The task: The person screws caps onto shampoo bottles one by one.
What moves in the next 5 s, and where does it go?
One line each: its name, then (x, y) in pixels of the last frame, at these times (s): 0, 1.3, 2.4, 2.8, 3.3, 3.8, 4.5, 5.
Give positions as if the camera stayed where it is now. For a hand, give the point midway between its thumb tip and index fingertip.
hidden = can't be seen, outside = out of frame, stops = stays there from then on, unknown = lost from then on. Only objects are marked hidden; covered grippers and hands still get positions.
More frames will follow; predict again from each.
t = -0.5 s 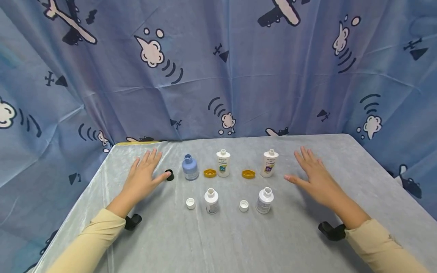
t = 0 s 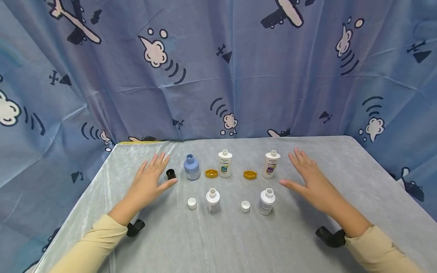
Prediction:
small round white bottle: (213, 202) (213, 202) (213, 202) (213, 202) (213, 202) (213, 201) (213, 201) (219, 192)
small white screw cap: (192, 203) (192, 203) (192, 203) (192, 203) (192, 203) (191, 203) (191, 202) (192, 193)
left hand: (181, 167) (196, 181) (203, 195) (201, 197) (201, 198) (202, 200) (202, 204) (203, 194)
right hand: (291, 167) (252, 186) (228, 200) (224, 201) (222, 200) (220, 197) (218, 197) (224, 189)

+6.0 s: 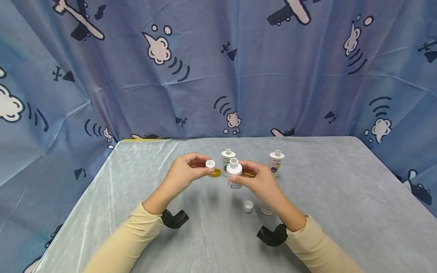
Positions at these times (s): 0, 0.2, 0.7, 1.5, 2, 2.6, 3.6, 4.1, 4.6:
small round white bottle: (234, 173) (235, 172) (236, 174) (234, 175) (234, 178) (234, 181) stops
small white screw cap: (210, 165) (215, 162) (215, 163) (216, 163) (218, 165) (222, 169) stops
left hand: (221, 166) (225, 163) (224, 164) (225, 162) (226, 164) (231, 166) stops
right hand: (239, 170) (239, 169) (240, 171) (237, 172) (237, 178) stops

